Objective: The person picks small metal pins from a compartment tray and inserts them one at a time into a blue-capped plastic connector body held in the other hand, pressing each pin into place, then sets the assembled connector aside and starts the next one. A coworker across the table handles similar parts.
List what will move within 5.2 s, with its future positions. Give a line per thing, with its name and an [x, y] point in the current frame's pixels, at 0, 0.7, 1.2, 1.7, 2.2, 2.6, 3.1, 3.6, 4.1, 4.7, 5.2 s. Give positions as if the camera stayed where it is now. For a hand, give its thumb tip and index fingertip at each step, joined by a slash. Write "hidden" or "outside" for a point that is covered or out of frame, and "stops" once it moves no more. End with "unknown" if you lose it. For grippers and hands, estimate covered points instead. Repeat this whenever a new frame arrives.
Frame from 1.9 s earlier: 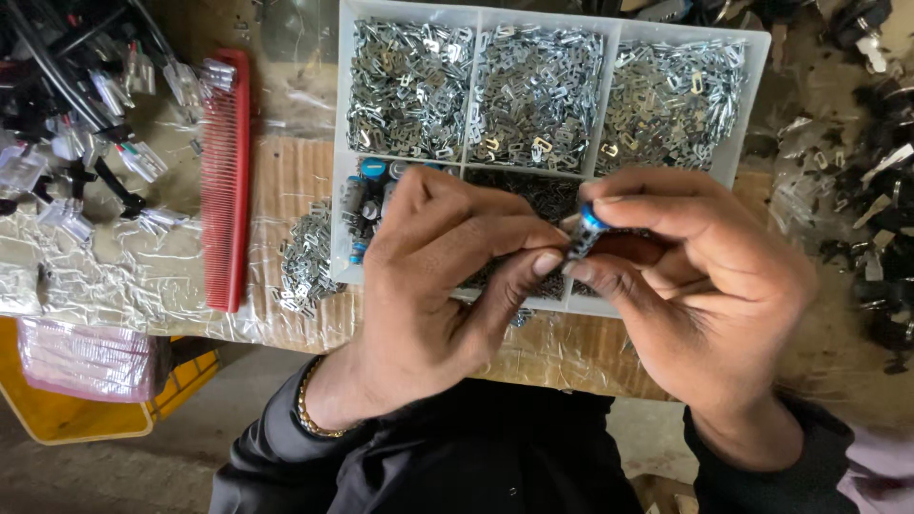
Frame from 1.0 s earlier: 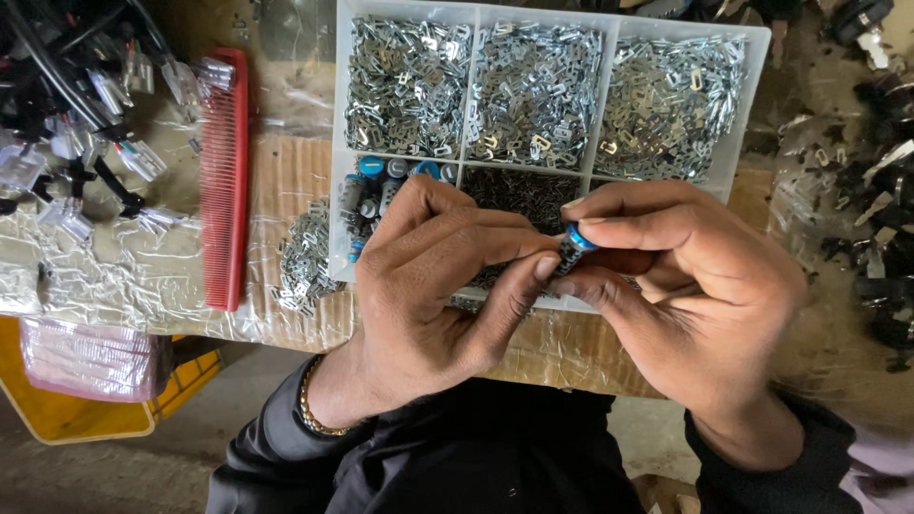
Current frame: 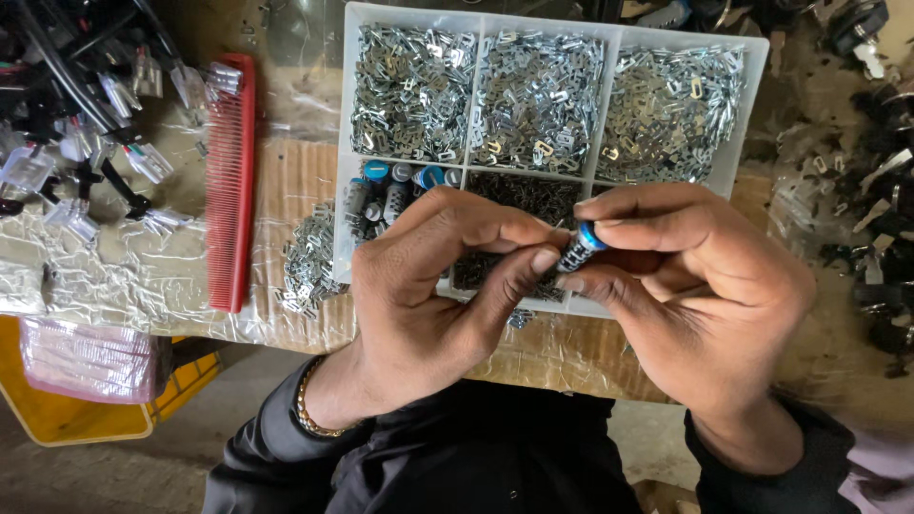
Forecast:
blue-capped grey plastic cylinder: [580, 247] [563, 269] [612, 196] [597, 205] [584, 228] [586, 241] [610, 213] [588, 242] [575, 253] [586, 238] [582, 252]
left hand: [543, 263]/[539, 242] [546, 286]/[527, 260] [530, 249]/[505, 241] outside/[735, 486] outside [591, 506]/outside [510, 236]/[511, 215] [559, 255]/[557, 231] [569, 266]/[549, 247] [545, 259]/[550, 236] [557, 264]/[555, 240]
right hand: [589, 259]/[610, 224] [572, 274]/[588, 253] [604, 230]/[638, 167] [591, 239]/[615, 177] [584, 254]/[605, 201] [590, 265]/[611, 213] [599, 245]/[624, 186] [590, 263]/[612, 219] [577, 273]/[593, 242] [589, 256]/[610, 208] [582, 272]/[606, 238]

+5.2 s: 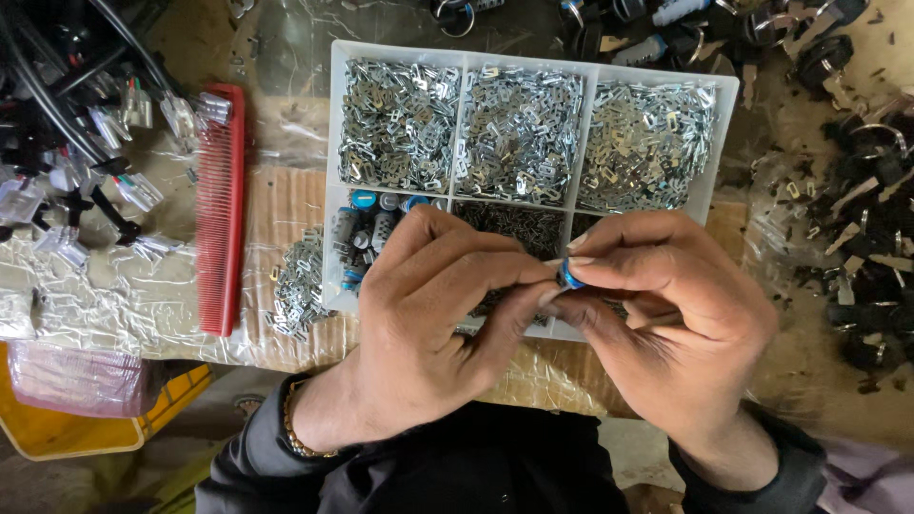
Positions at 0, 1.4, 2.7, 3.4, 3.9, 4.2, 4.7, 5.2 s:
blue-capped grey plastic cylinder: [566, 276] [592, 241] [592, 426] [580, 405] [694, 431] [770, 418] [750, 369] [762, 476]
black-headed keys on a ring: hidden hidden hidden hidden hidden [709, 416] [682, 405] [682, 405]
left hand: [540, 288]/[537, 267] [522, 291]/[516, 271] outside outside [514, 458]/[523, 445] [602, 412]/[634, 394] [314, 391]/[302, 375] [559, 461]/[591, 435]
right hand: [566, 294]/[588, 263] [583, 265]/[605, 214] [600, 444]/[613, 412] [570, 423]/[600, 399] [680, 457]/[720, 428] [745, 440]/[804, 421] [725, 391]/[780, 375] [736, 501]/[799, 486]

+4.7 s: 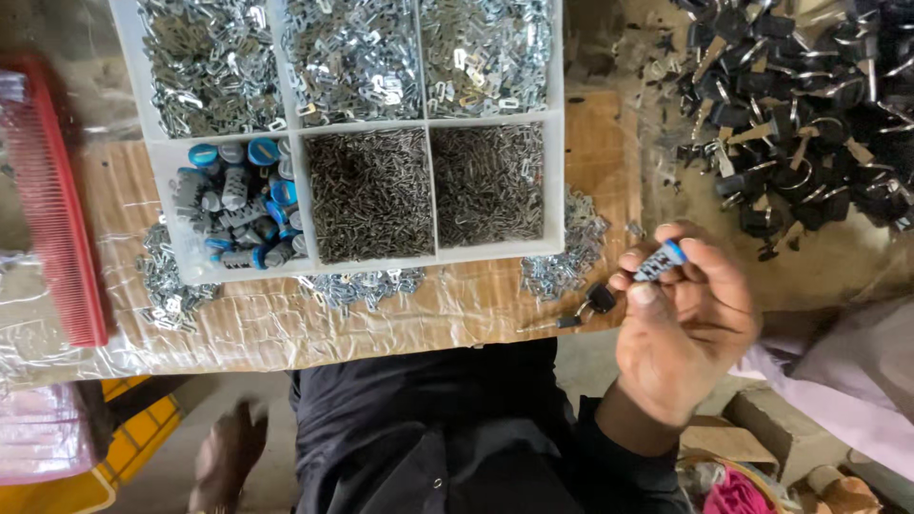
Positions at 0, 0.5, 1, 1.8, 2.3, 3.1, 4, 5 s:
blue-capped grey plastic cylinder: [658, 263] [684, 361] [796, 370] [604, 384] [489, 408] [456, 398] [501, 319] [438, 398]
black-headed keys on a ring: [586, 307] [586, 307] [783, 311] [593, 276] stops
left hand: [271, 399]/[255, 386] [494, 395]/[516, 360] [709, 357]/[736, 323] [385, 366]/[385, 357] [419, 348]/[413, 293] [396, 397]/[391, 392] [346, 396]/[332, 394] [292, 389]/[277, 377]
right hand: [640, 290]/[684, 261] [666, 390]/[716, 360] [758, 389]/[814, 368] [598, 410]/[634, 357] [488, 437]/[497, 381] [456, 421]/[458, 368] [492, 343]/[508, 280] [435, 424]/[437, 366]

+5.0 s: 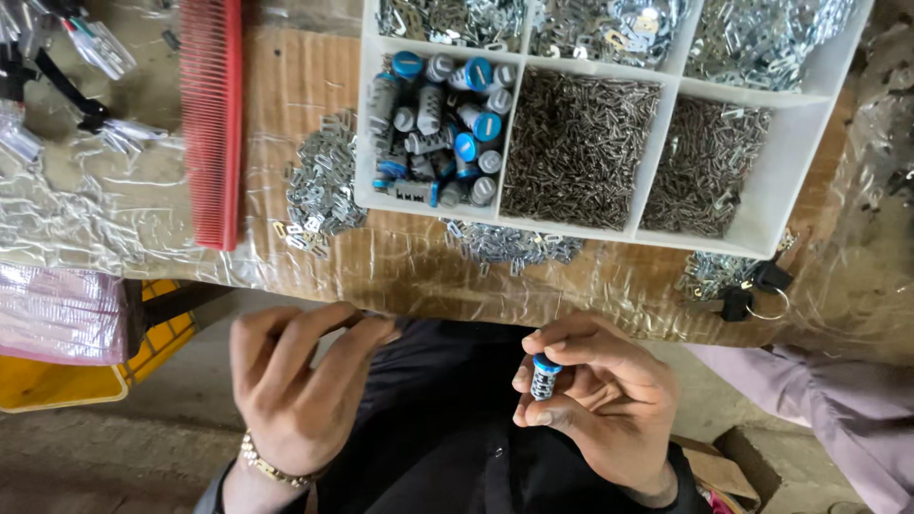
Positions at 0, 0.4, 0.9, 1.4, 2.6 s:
blue-capped grey plastic cylinder: [544, 377] [548, 370] [565, 379] [583, 389] [525, 378]
left hand: [384, 334]/[378, 319] [463, 371]/[456, 371] [504, 425]/[517, 405] [492, 319]/[511, 271] [517, 384]/[517, 370]
right hand: [531, 402]/[553, 345] [538, 398]/[559, 341] [527, 420]/[530, 380] [575, 412]/[594, 356] [522, 406]/[532, 354]

